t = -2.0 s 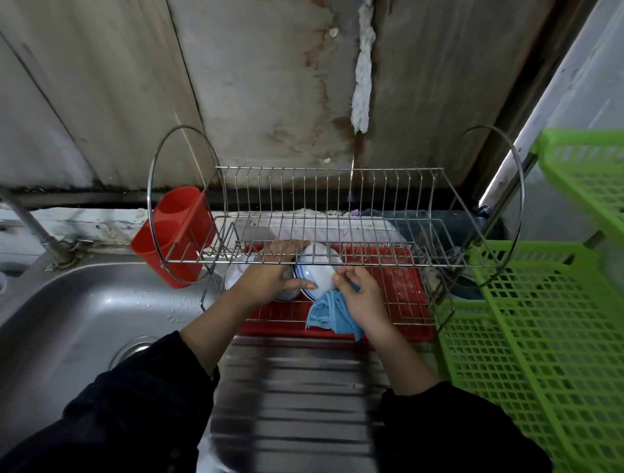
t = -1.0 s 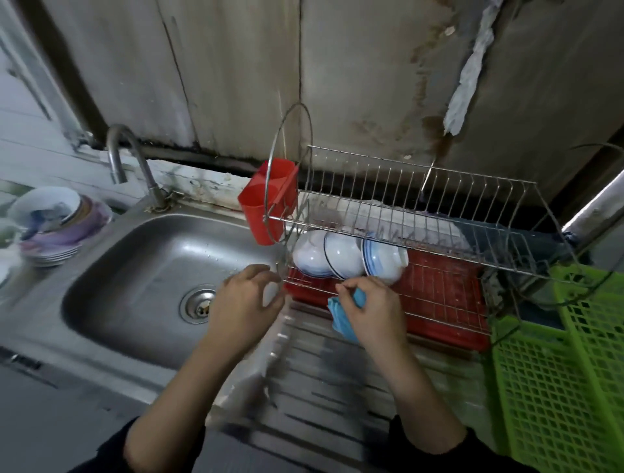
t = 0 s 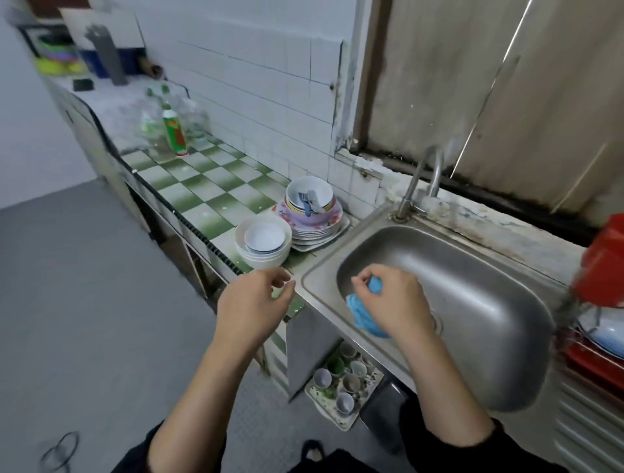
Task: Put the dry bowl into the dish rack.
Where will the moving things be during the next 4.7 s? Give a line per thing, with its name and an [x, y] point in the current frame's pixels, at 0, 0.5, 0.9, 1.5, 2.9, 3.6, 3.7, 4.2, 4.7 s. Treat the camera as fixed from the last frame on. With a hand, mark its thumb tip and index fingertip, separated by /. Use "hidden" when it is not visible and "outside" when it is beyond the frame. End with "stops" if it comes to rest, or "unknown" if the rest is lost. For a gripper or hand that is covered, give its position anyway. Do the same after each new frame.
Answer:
blue cloth: [365, 311] [288, 242] [275, 235] [276, 255] [253, 172] [250, 121] [238, 118] [224, 108] [229, 113]
white bowl with blue stripes: [264, 237] [264, 237] [264, 237] [265, 239] [257, 191] [245, 131] [238, 129] [225, 106] [231, 87]
left hand: [291, 277]/[291, 277] [255, 219]/[256, 222] [252, 222]/[253, 220] [251, 249]/[255, 252] [254, 186]/[262, 172] [239, 123]/[245, 102] [235, 120]/[244, 103] [210, 80]/[226, 84] [214, 79]/[212, 63]
right hand: [355, 276]/[357, 282] [278, 221]/[282, 227] [266, 220]/[261, 217] [263, 250]/[261, 249] [249, 176]/[248, 157] [252, 101]/[250, 98] [233, 109]/[231, 102] [216, 107]/[218, 96] [223, 115]/[232, 101]

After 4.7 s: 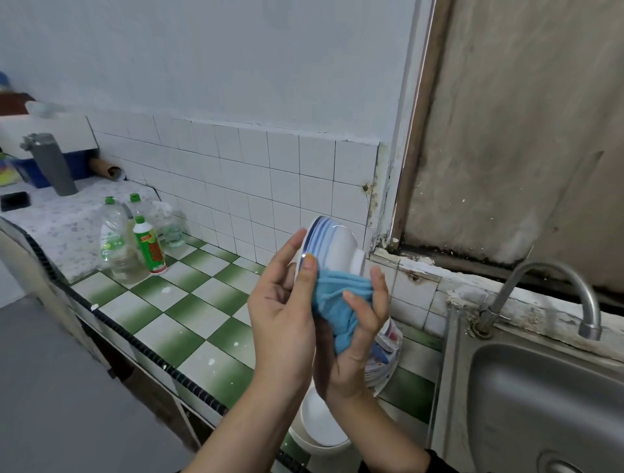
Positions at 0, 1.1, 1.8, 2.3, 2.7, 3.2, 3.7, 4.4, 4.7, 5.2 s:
blue cloth: [340, 303] [340, 311] [343, 278] [349, 287] [372, 323] [388, 281] [384, 257] [300, 313] [311, 321] [307, 317]
white bowl with blue stripes: [331, 257] [308, 290] [318, 295] [319, 299] [336, 292] [337, 287] [316, 300] [291, 308] [305, 319] [298, 315]
left hand: [313, 256]/[308, 232] [269, 272]/[279, 258] [318, 268]/[321, 243] [321, 277]/[328, 250] [306, 283]/[324, 254] [317, 268]/[329, 275] [345, 356]/[290, 255] [338, 358]/[272, 242] [352, 378]/[283, 249] [347, 384]/[275, 241]
right hand: [326, 305]/[343, 283] [351, 272]/[346, 260] [345, 250]/[340, 237] [349, 273]/[347, 249] [375, 249]/[347, 265] [394, 249]/[387, 244] [386, 216]/[371, 207] [277, 313]/[259, 308] [290, 303]/[273, 281] [300, 315]/[269, 295]

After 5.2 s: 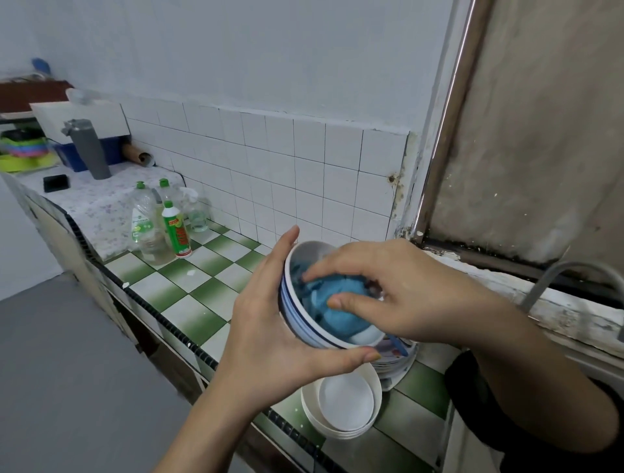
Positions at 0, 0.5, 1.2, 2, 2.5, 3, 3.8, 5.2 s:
blue cloth: [335, 301] [322, 309] [337, 288] [351, 302] [320, 314] [287, 289] [317, 325] [333, 309]
white bowl with blue stripes: [330, 297] [323, 301] [335, 302] [320, 311] [290, 323] [297, 322] [282, 341] [302, 314]
left hand: [375, 367]/[307, 224] [361, 359]/[306, 240] [378, 352]/[313, 243] [323, 333]/[314, 255] [269, 321]/[302, 267] [300, 337]/[300, 265] [308, 401]/[280, 271] [338, 366]/[287, 254]
right hand: [329, 298]/[298, 277] [311, 306]/[292, 291] [330, 263]/[311, 262] [351, 309]/[324, 321] [326, 310]/[297, 333] [300, 299]/[270, 288] [309, 328]/[281, 310] [316, 311]/[293, 290]

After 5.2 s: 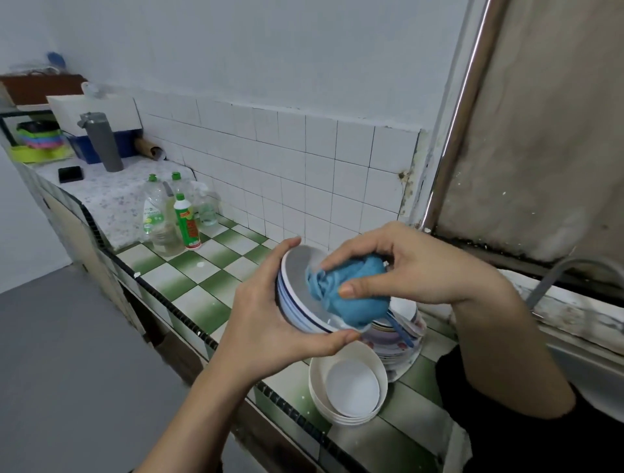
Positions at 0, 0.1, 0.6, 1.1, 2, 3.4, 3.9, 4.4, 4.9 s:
blue cloth: [351, 290] [342, 278] [341, 266] [332, 251] [317, 233] [337, 300] [343, 263] [329, 289] [335, 289]
white bowl with blue stripes: [322, 294] [328, 297] [331, 281] [338, 266] [327, 247] [318, 284] [318, 290] [323, 289] [328, 292]
left hand: [357, 340]/[307, 239] [364, 343]/[314, 240] [365, 319]/[319, 230] [369, 296]/[327, 221] [359, 281]/[314, 198] [355, 321]/[301, 231] [356, 329]/[301, 239] [363, 329]/[305, 234] [369, 328]/[310, 239]
right hand: [335, 292]/[314, 271] [325, 275]/[312, 255] [325, 256]/[326, 239] [321, 244]/[326, 225] [328, 250]/[304, 241] [310, 294]/[290, 293] [345, 242]/[324, 236] [314, 278]/[302, 272] [317, 270]/[309, 265]

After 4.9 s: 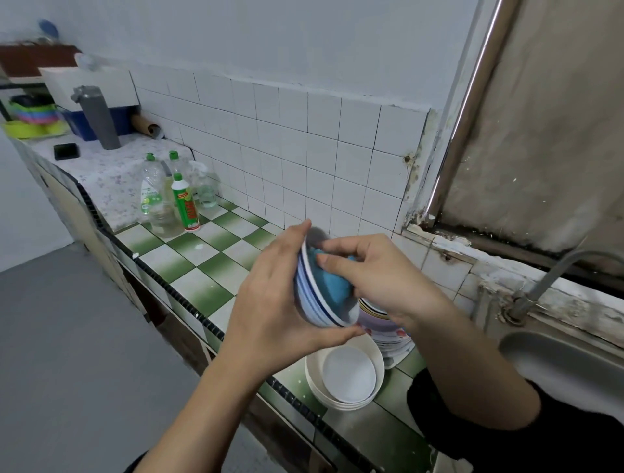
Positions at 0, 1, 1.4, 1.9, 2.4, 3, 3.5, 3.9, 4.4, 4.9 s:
blue cloth: [333, 277] [307, 254] [339, 298] [394, 227] [375, 264] [402, 269] [345, 279] [330, 289] [354, 283] [370, 260]
white bowl with blue stripes: [325, 280] [318, 280] [316, 275] [299, 253] [311, 280] [333, 286] [310, 267] [300, 259] [297, 248] [319, 233]
left hand: [367, 319]/[307, 223] [340, 333]/[312, 216] [353, 334]/[302, 209] [325, 283]/[279, 229] [320, 265]/[298, 248] [327, 301]/[327, 237] [325, 257]/[305, 223] [304, 240]/[284, 222] [285, 218]/[272, 208] [282, 209]/[304, 216]
right hand: [315, 256]/[306, 251] [318, 277]/[292, 271] [352, 297]/[311, 312] [398, 235]/[368, 195] [339, 315]/[338, 234] [377, 293]/[362, 240] [312, 289]/[321, 249] [320, 282]/[327, 256] [350, 262]/[346, 249] [374, 228]/[375, 215]

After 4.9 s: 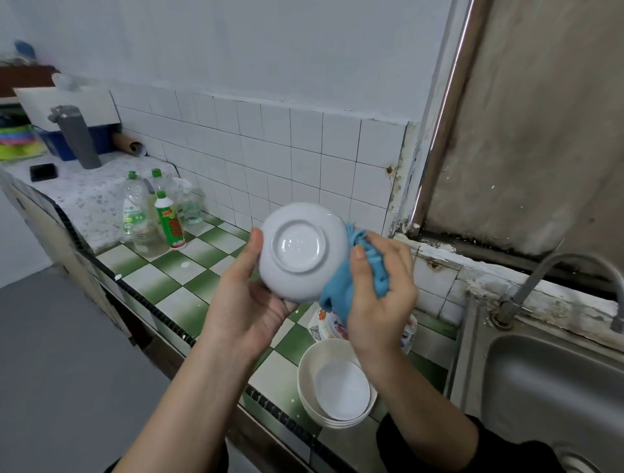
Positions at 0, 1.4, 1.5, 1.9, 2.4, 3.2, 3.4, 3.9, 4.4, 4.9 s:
blue cloth: [355, 277] [329, 318] [339, 337] [470, 458] hidden hidden hidden outside outside outside
white bowl with blue stripes: [303, 252] [286, 256] [295, 266] [423, 341] hidden hidden hidden outside outside outside
left hand: [264, 229]/[288, 235] [257, 241]/[264, 212] [269, 252]/[273, 208] [437, 455]/[408, 255] unknown
right hand: [358, 245]/[358, 231] [291, 313]/[330, 211] [300, 322]/[340, 229] [417, 401]/[489, 303] unknown

